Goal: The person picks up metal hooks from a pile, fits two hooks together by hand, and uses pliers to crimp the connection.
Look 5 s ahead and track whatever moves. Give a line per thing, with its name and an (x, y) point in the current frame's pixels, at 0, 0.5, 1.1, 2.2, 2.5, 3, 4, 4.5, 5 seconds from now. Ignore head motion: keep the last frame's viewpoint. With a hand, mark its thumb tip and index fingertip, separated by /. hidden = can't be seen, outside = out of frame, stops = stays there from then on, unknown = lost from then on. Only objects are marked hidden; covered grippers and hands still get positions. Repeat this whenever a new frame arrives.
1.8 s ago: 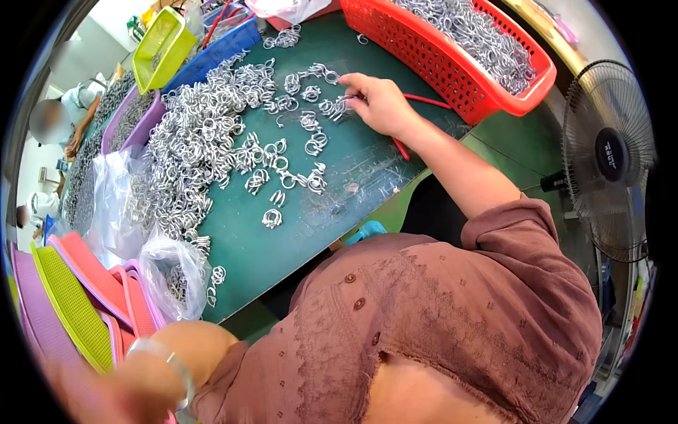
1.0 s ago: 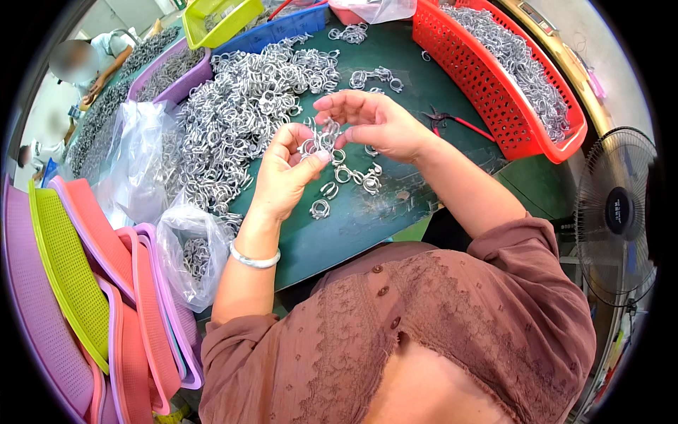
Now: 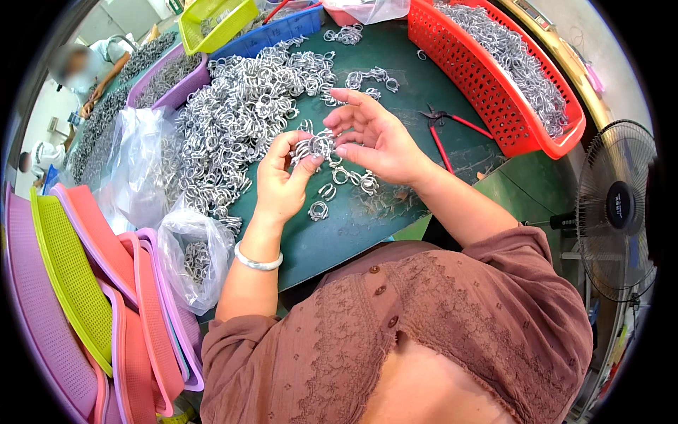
left hand: (319, 157)/(312, 141) (318, 155)/(315, 135) (317, 157)/(313, 136) (316, 154)/(319, 140) (312, 153)/(316, 142) (317, 152)/(317, 138) (301, 145)/(318, 154) (315, 154)/(317, 138) (320, 159)/(312, 144)
right hand: (340, 154)/(332, 94) (337, 150)/(329, 104) (335, 156)/(326, 105) (337, 140)/(325, 109) (337, 143)/(327, 109) (334, 147)/(317, 114) (342, 131)/(324, 108) (343, 141)/(323, 114) (338, 149)/(325, 127)

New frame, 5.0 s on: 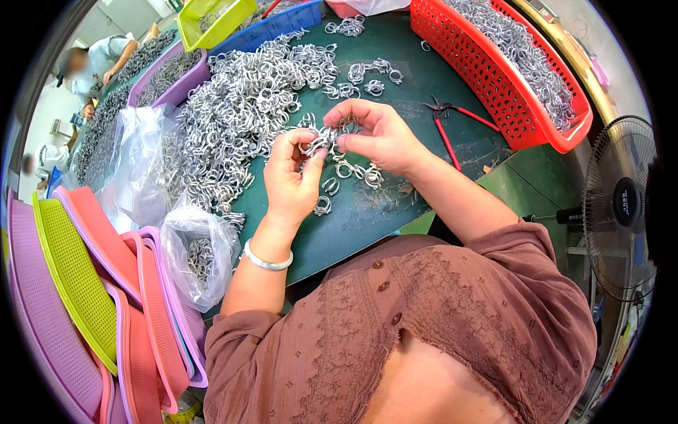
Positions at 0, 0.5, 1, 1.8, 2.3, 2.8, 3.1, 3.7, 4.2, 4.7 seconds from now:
left hand: (323, 153)/(314, 138) (319, 150)/(312, 140) (306, 141)/(311, 140) (300, 136)/(313, 147) (296, 134)/(313, 148) (315, 149)/(313, 137) (323, 153)/(320, 137) (322, 156)/(318, 131) (326, 156)/(321, 135) (327, 153)/(324, 146)
right hand: (341, 142)/(327, 120) (339, 137)/(333, 127) (331, 133)/(322, 117) (336, 138)/(322, 125) (340, 135)/(328, 122) (339, 135)/(328, 121) (339, 137)/(326, 130) (341, 134)/(328, 130) (341, 134)/(333, 129) (340, 139)/(334, 133)

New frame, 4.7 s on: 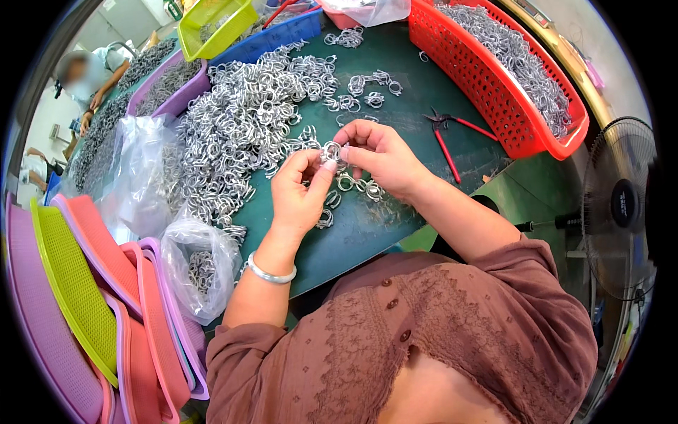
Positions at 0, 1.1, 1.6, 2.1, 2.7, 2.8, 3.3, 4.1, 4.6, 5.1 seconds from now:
tangled cluster of silver metal hooks: (333, 155) (327, 150) (326, 152) (325, 155) (325, 153) (324, 153) (323, 151) (320, 144) (329, 154) (352, 149)
left hand: (328, 165)/(325, 158) (312, 156)/(316, 140) (307, 156)/(316, 146) (305, 154)/(316, 142) (304, 154)/(315, 143) (304, 154)/(315, 143) (300, 152)/(310, 140) (304, 155)/(288, 128) (312, 158)/(298, 124) (333, 147)/(338, 141)
right hand: (342, 152)/(336, 145) (341, 153)/(329, 130) (337, 148)/(324, 131) (334, 142)/(323, 136) (331, 137)/(320, 135) (331, 138)/(319, 135) (333, 135)/(320, 135) (337, 142)/(321, 126) (339, 147)/(333, 148) (363, 143)/(347, 132)

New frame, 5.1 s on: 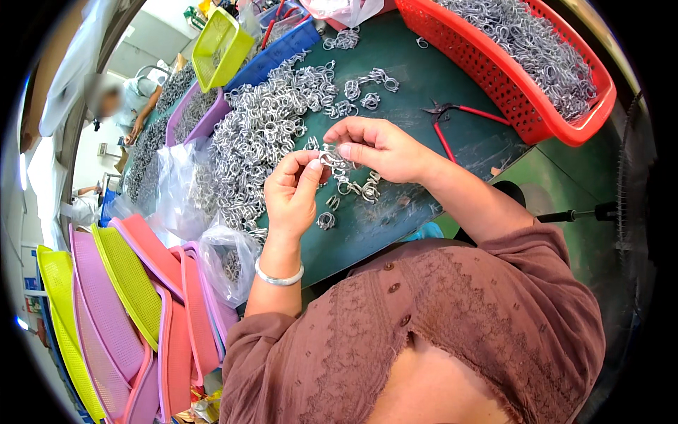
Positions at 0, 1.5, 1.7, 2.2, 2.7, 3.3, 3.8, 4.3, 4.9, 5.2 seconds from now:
tangled cluster of silver metal hooks: (334, 161) (324, 160) (322, 161) (319, 168) (319, 170) (323, 173) (323, 167) (325, 159) stops
left hand: (316, 162)/(320, 155) (301, 164)/(311, 167) (301, 166)/(310, 167) (309, 172)/(309, 175) (310, 174)/(307, 178) (302, 171)/(307, 178) (310, 176)/(308, 174) (296, 162)/(304, 167) (295, 164)/(304, 168) (304, 160)/(309, 169)
right hand: (341, 155)/(328, 146) (333, 169)/(315, 141) (332, 163)/(314, 139) (332, 167)/(308, 150) (332, 166)/(309, 146) (331, 162)/(307, 139) (327, 153)/(313, 131) (323, 175)/(310, 138) (333, 166)/(308, 136) (335, 164)/(306, 133)

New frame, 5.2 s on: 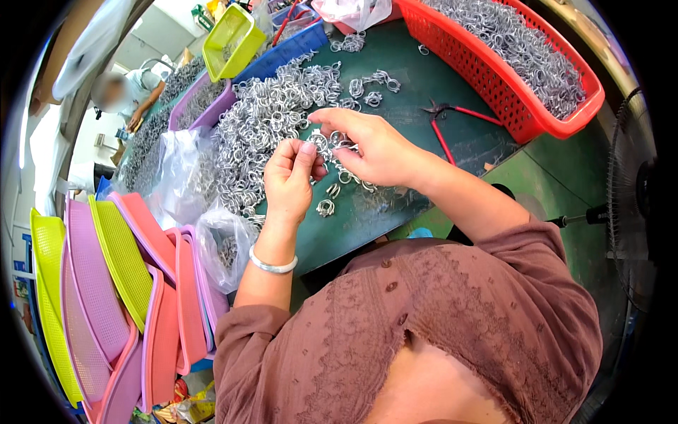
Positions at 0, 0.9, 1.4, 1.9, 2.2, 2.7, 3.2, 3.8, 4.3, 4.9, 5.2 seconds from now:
tangled cluster of silver metal hooks: (329, 145) (339, 153) (344, 143) (343, 145) (345, 145) (339, 143) (327, 149) (337, 153) (335, 153) (336, 157) (342, 153)
left hand: (309, 144)/(313, 153) (326, 159)/(327, 150) (328, 155)/(327, 160) (332, 160)/(329, 162) (333, 161)/(328, 165) (325, 152)/(318, 152) (318, 159)/(316, 156) (314, 150)/(319, 150) (313, 152)/(313, 150) (324, 167)/(312, 160) (326, 172)/(317, 166)
right hand: (339, 148)/(315, 117) (339, 139)/(326, 125) (344, 159)/(323, 126) (348, 151)/(330, 134) (351, 149)/(330, 135) (350, 154)/(324, 119) (340, 147)/(327, 116) (357, 148)/(329, 122) (340, 163)/(324, 125) (343, 175)/(318, 135) (345, 170)/(320, 129)

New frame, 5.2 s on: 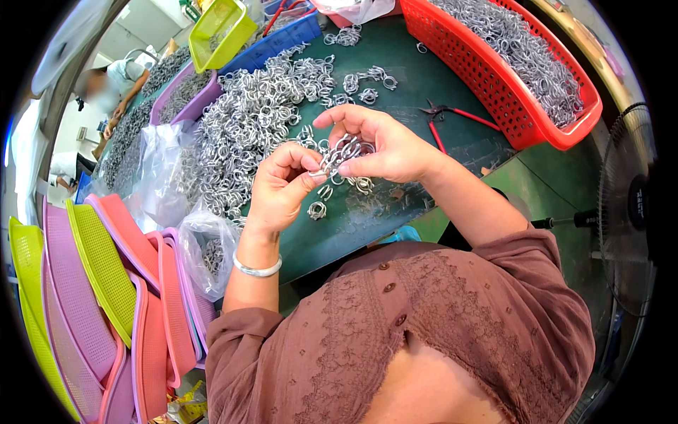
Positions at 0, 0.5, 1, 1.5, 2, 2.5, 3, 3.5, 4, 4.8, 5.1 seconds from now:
tangled cluster of silver metal hooks: (340, 155) (337, 156) (331, 156) (330, 150) (330, 150) (333, 154) (331, 151) (327, 153) stops
left hand: (322, 174)/(312, 168) (323, 178)/(311, 172) (319, 172)/(306, 167) (323, 165)/(314, 159) (315, 151)/(316, 149) (314, 139)/(315, 140) (314, 143)/(316, 138) (317, 153)/(310, 131) (317, 152)/(304, 130) (308, 151)/(311, 146) (306, 155)/(312, 146)
right hand: (343, 173)/(317, 127) (349, 161)/(325, 131) (343, 158)/(321, 140) (343, 150)/(331, 120) (345, 142)/(331, 119) (341, 147)/(326, 122) (343, 146)/(327, 123) (337, 148)/(323, 126) (330, 157)/(326, 115) (336, 159)/(317, 111) (338, 157)/(321, 109)

